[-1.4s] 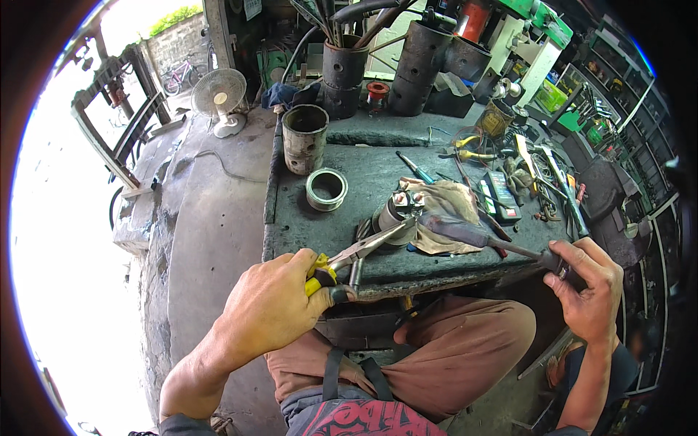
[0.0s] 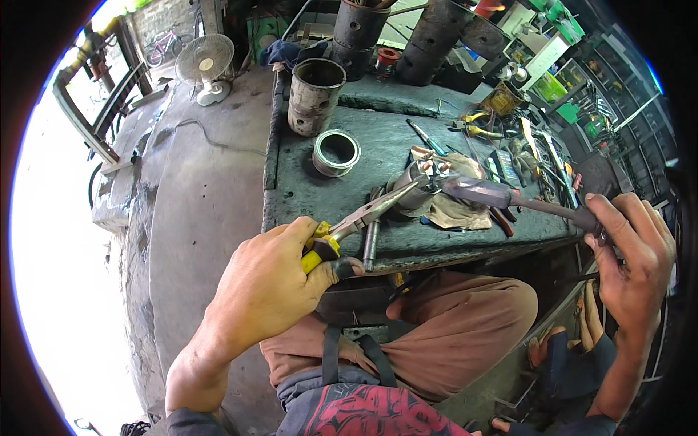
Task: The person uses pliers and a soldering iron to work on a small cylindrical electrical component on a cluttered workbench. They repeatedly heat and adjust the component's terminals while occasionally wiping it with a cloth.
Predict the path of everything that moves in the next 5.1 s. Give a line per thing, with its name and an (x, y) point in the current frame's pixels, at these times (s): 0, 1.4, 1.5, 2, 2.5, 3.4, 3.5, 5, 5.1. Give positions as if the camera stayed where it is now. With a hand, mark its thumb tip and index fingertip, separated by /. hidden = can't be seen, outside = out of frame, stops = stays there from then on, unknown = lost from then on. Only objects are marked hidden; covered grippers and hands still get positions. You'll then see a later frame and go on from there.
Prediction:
yellow-handled long-nose pliers: (340, 230) (341, 231) (341, 231) (346, 236) (361, 236) (373, 240) (370, 239) (346, 264) (344, 264)
large soldering iron with dark handle: (529, 203) (526, 200) (526, 200) (527, 198) (524, 193) (524, 188) (525, 188) stops
left hand: (341, 264)/(309, 245) (328, 265)/(309, 245) (330, 265)/(309, 244) (343, 269)/(313, 252) (364, 261)/(334, 267) (378, 269)/(354, 269) (377, 268)/(351, 265) (352, 296)/(341, 268) (350, 294)/(340, 266)
right hand: (600, 238)/(600, 200) (613, 236)/(600, 196) (615, 235)/(600, 195) (619, 233)/(602, 193) (605, 222)/(591, 194) (609, 211)/(596, 173) (609, 212)/(596, 174) (603, 205)/(583, 180) (605, 207)/(583, 178)

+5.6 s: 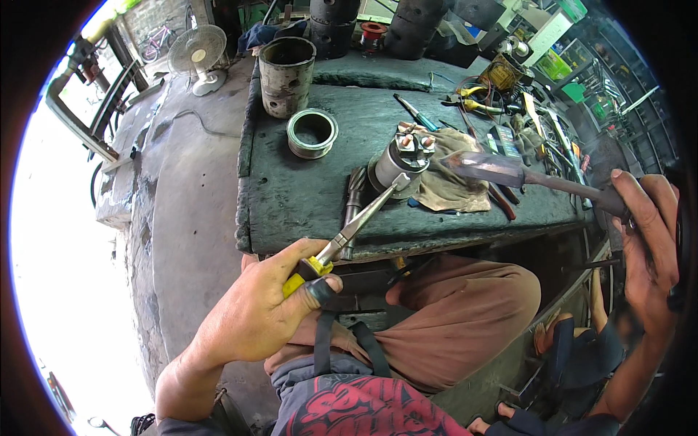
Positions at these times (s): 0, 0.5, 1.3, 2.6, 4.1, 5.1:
yellow-handled long-nose pliers: (332, 250) (350, 231) (350, 230) (306, 243) (273, 181) (232, 152)
large soldering iron with dark handle: (541, 180) (542, 178) (530, 172) (527, 173) (548, 186) (517, 21)
left hand: (335, 284)/(327, 252) (351, 264)/(341, 235) (353, 265)/(342, 229) (314, 276)/(306, 247) (278, 213)/(289, 185) (252, 172)/(252, 143)
right hand: (631, 220)/(618, 173) (631, 221)/(622, 174) (617, 205)/(603, 162) (616, 188)/(593, 137) (633, 227)/(622, 177) (515, 24)/(518, 34)

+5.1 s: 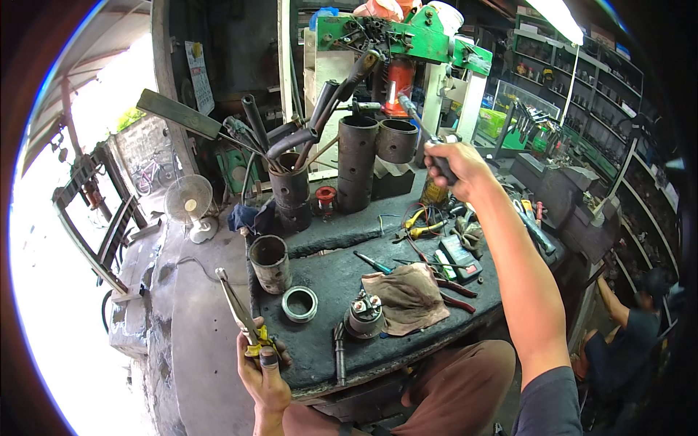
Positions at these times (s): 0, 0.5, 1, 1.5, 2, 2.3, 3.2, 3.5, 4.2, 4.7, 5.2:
yellow-handled long-nose pliers: (250, 330) (243, 331) (243, 337) (263, 317) (229, 336) (226, 336) stops
large soldering iron with dark handle: (429, 138) (412, 140) stops
left hand: (267, 345)/(260, 320) (254, 349)/(255, 325) (253, 350)/(255, 328) (278, 341)/(260, 316) (232, 351)/(236, 323) (228, 351)/(234, 322) (223, 353)/(228, 324) stops
right hand: (425, 147)/(430, 156) (413, 136)/(413, 150) (418, 160)/(421, 153) (428, 290)/(412, 268) (383, 338)/(365, 294) (373, 339)/(357, 298) (371, 340)/(364, 302) (367, 346)/(370, 303) (370, 344)/(365, 303) (366, 346)/(365, 305) (369, 347)/(358, 306)

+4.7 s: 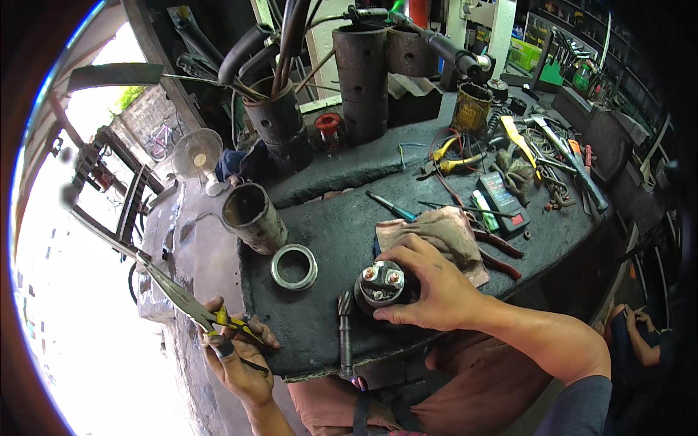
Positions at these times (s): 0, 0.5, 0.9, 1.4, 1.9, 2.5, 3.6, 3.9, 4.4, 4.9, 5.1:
yellow-handled long-nose pliers: (205, 318) (207, 318) (205, 315) (208, 315) (215, 316) (210, 313) (219, 313) (225, 314) (234, 314) (231, 316) (230, 318)
dirty beige cloth: (440, 238) (440, 238) (416, 251) (419, 257) (422, 256) (415, 257) (432, 255) stops
left hand: (205, 339)/(215, 301) (208, 338)/(215, 299) (207, 334)/(216, 297) (204, 334)/(213, 296) (216, 334)/(225, 299) (209, 332)/(218, 296) (220, 325)/(228, 296) (227, 327)/(232, 298) (243, 329)/(247, 299) (237, 335)/(244, 303) (235, 336)/(243, 303)
right hand: (381, 317)/(380, 264) (385, 319)/(371, 265) (416, 275)/(396, 236) (437, 254)/(434, 240) (439, 254)/(435, 234) (434, 258)/(432, 235) (405, 190)/(408, 184) (338, 73)/(336, 60) (284, 49)/(291, 29) (279, 51)/(291, 41) (279, 50)/(291, 39)

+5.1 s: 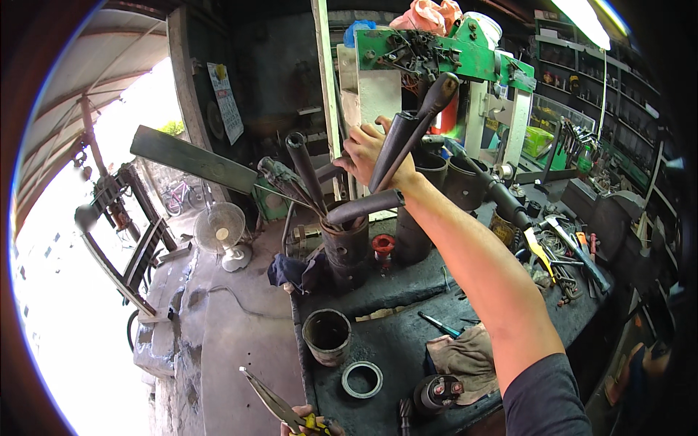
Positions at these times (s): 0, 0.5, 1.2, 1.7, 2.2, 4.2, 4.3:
yellow-handled long-nose pliers: (294, 420) (289, 414) (279, 417) (267, 417) (270, 419) stops
dirty beige cloth: (464, 362) (464, 362) (461, 361) (457, 363) (466, 364) (514, 392) (514, 392)
blue tester screwdriver: (441, 326) (441, 326) (441, 326) (441, 326) (441, 326) (506, 319) (518, 320)
left hand: outside/(302, 405) (298, 427)/(294, 399) (290, 431)/(282, 398) (272, 428)/(268, 398) (278, 431)/(273, 400) outside/(274, 403) outside/(274, 403)
right hand: (341, 163)/(353, 154) (394, 215)/(385, 193) (481, 357)/(480, 347) (475, 376)/(472, 366) (490, 358)/(490, 339) (505, 333)/(524, 307) (528, 334)/(550, 305)

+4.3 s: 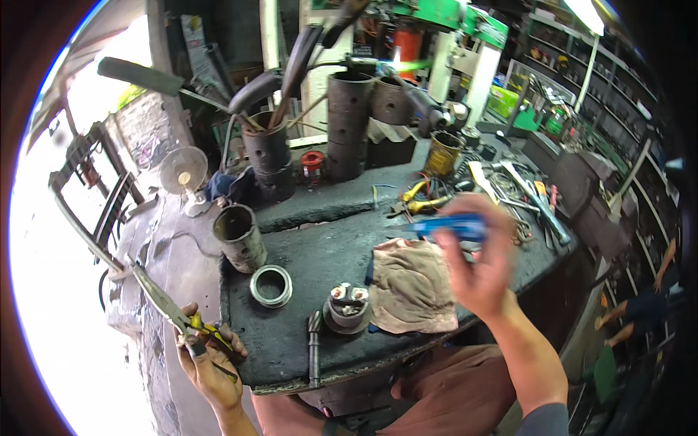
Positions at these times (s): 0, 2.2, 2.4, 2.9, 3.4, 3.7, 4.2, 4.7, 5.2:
blue tester screwdriver: (441, 227) (412, 250) (402, 255) (424, 241) (434, 235) (419, 242) (420, 248) (447, 230) (466, 222)
right hand: (447, 236)/(471, 201) (401, 260)/(416, 213) (393, 267)/(405, 220) (415, 253)/(433, 205) (429, 241)/(456, 196) (419, 244)/(444, 201) (411, 256)/(430, 217) (446, 239)/(471, 195) (461, 232)/(492, 193)

